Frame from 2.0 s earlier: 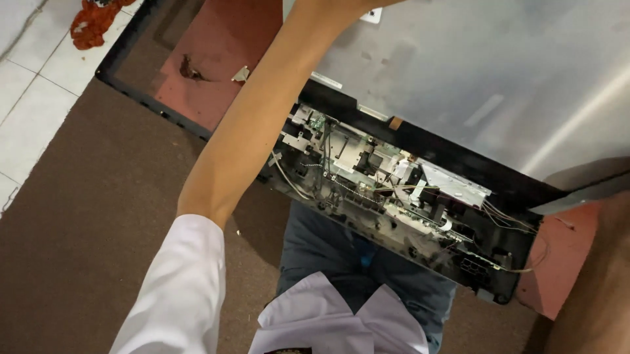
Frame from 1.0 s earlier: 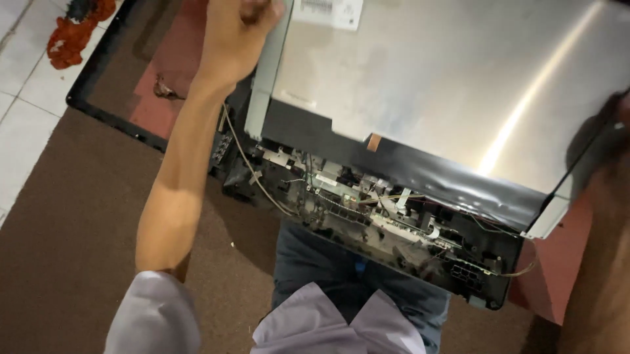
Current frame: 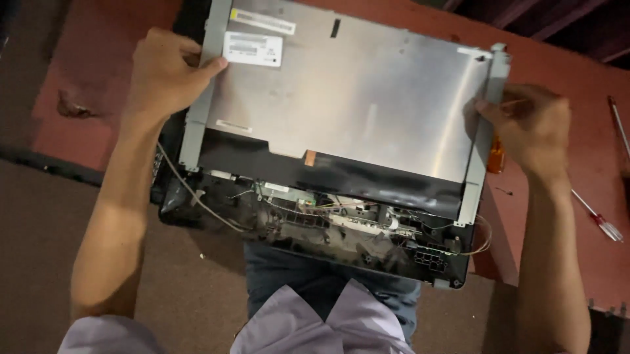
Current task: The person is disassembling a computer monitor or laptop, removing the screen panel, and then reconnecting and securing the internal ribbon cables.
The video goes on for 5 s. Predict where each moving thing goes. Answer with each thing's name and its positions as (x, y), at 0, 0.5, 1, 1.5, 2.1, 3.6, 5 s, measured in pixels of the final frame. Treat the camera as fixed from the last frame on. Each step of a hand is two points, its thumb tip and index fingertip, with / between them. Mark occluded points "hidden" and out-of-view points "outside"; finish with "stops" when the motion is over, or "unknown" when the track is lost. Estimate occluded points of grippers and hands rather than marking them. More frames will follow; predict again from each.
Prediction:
grey display cable with gold connector: (189, 190) (189, 190) (189, 190) (189, 190) (189, 190) (189, 190) (194, 215)
thin backlight wires: (486, 241) (486, 241) (485, 250) (496, 222) (464, 225) hidden (320, 237)
left hand: (226, 58)/(187, 82) (271, 70)/(231, 72) (324, 215)/(330, 220) (362, 222)/(361, 200) (355, 191)/(401, 158) (331, 243)/(329, 238) (153, 141)/(174, 141)
right hand: (479, 102)/(483, 90) (477, 105)/(494, 91) (476, 236)/(483, 226) (489, 239)/(498, 221) (494, 242)/(491, 225) (466, 226)/(471, 209) (301, 174)/(284, 150)

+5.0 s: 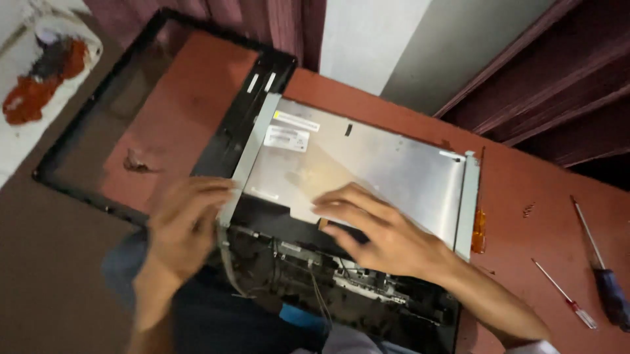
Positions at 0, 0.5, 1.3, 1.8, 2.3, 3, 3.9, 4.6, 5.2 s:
grey display cable with gold connector: (226, 258) (285, 238) (281, 242) (286, 242) (279, 242) (279, 243) (281, 245) (283, 243) (282, 251)
left hand: (216, 198)/(230, 199) (290, 187)/(282, 167) (282, 218)/(280, 206) (282, 219)/(280, 209) (282, 217)/(281, 206) (285, 222)/(281, 205) (286, 223)/(285, 204) (286, 222)/(285, 206) (285, 223)/(279, 206)
right hand: (322, 233)/(313, 215) (286, 199)/(282, 189) (299, 208)/(299, 202) (301, 206)/(299, 202) (296, 206)/(296, 200) (299, 207)/(297, 199) (296, 209)/(294, 201) (296, 208)/(290, 198) (297, 203)/(291, 205)

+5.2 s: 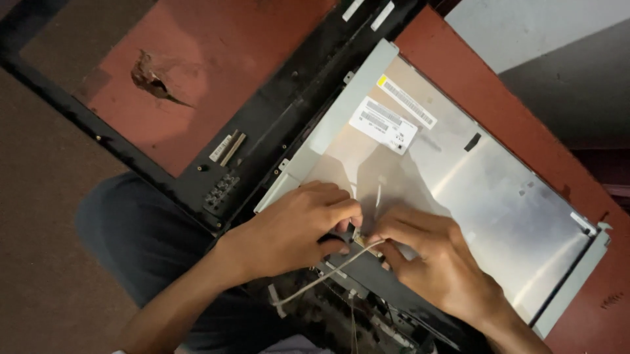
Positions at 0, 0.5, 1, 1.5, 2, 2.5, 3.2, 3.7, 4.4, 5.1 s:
grey display cable with gold connector: (325, 276) (326, 267) (326, 266) (304, 273) (327, 265) (325, 264) (319, 258) (321, 258) (318, 257) (313, 258)
left hand: (342, 250)/(347, 232) (345, 251)/(349, 232) (343, 250)/(349, 231) (337, 245)/(345, 230) (346, 253)/(349, 234) (346, 252)/(351, 232) (344, 251)/(354, 231) (346, 255)/(349, 234) (345, 250)/(356, 239) (348, 248)/(358, 241)
right hand: (374, 238)/(369, 245) (374, 241)/(373, 240) (371, 242)/(369, 239) (354, 269)/(360, 266) (376, 240)/(375, 237) (373, 239)/(375, 237) (371, 242)/(376, 239) (372, 243)/(371, 240) (370, 242)/(368, 238) (380, 259)/(385, 237)

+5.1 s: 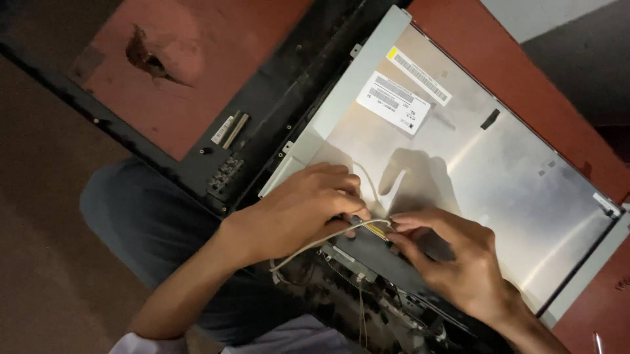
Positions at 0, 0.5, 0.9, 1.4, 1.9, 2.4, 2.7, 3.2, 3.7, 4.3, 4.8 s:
grey display cable with gold connector: (320, 241) (319, 243) (321, 243) (324, 250) (324, 244) (325, 243) (325, 247) (323, 256) (327, 250) stops
left hand: (356, 231)/(367, 224) (353, 231)/(368, 225) (357, 229)/(379, 223) (360, 233)/(381, 224) (354, 228)/(373, 221) (362, 229)/(373, 225) (349, 258)/(377, 216) (357, 216)/(370, 215) (350, 235)/(373, 217) (348, 248)/(368, 224) (348, 246)/(368, 223)
right hand: (390, 242)/(395, 220) (388, 240)/(393, 224) (394, 240)/(396, 223) (394, 238)/(405, 224) (396, 239)/(404, 226) (398, 236)/(406, 232) (399, 240)/(406, 233) (386, 247)/(390, 224) (389, 237)/(386, 232) (388, 235)/(384, 228) (386, 236)/(382, 229)

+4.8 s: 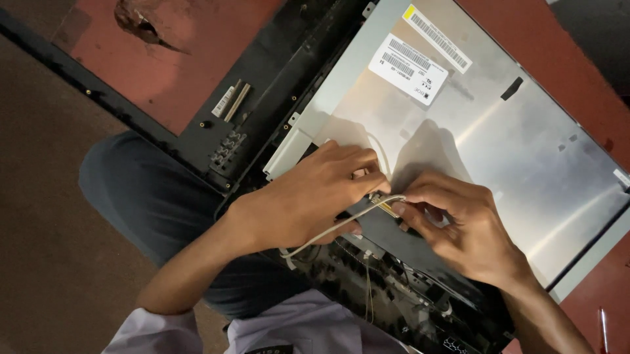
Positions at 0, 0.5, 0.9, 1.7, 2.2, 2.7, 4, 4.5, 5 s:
left hand: (355, 223)/(377, 199) (357, 227)/(381, 196) (350, 220)/(379, 194) (354, 213)/(375, 200) (352, 227)/(377, 193) (357, 224)/(380, 193) (354, 233)/(380, 203) (358, 209)/(375, 201) (359, 223)/(370, 199)
right hand: (395, 212)/(391, 205) (394, 212)/(389, 202) (394, 220)/(398, 208) (399, 215)/(397, 208) (402, 220)/(396, 207) (401, 218)/(401, 211) (404, 218)/(401, 213) (399, 216)/(395, 211) (397, 213)/(397, 209)

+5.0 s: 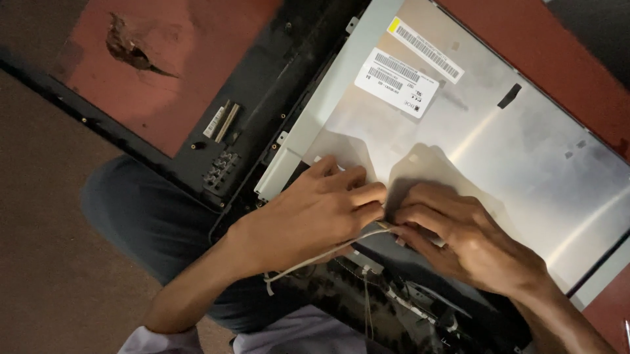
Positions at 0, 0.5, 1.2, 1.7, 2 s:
left hand: (355, 239)/(364, 216) (350, 243)/(364, 208) (352, 246)/(370, 213) (370, 218)/(360, 219) (363, 236)/(365, 216)
right hand: (391, 230)/(392, 226) (392, 234)/(392, 220) (391, 234)/(388, 221) (389, 234)/(386, 224) (473, 219)/(387, 235)

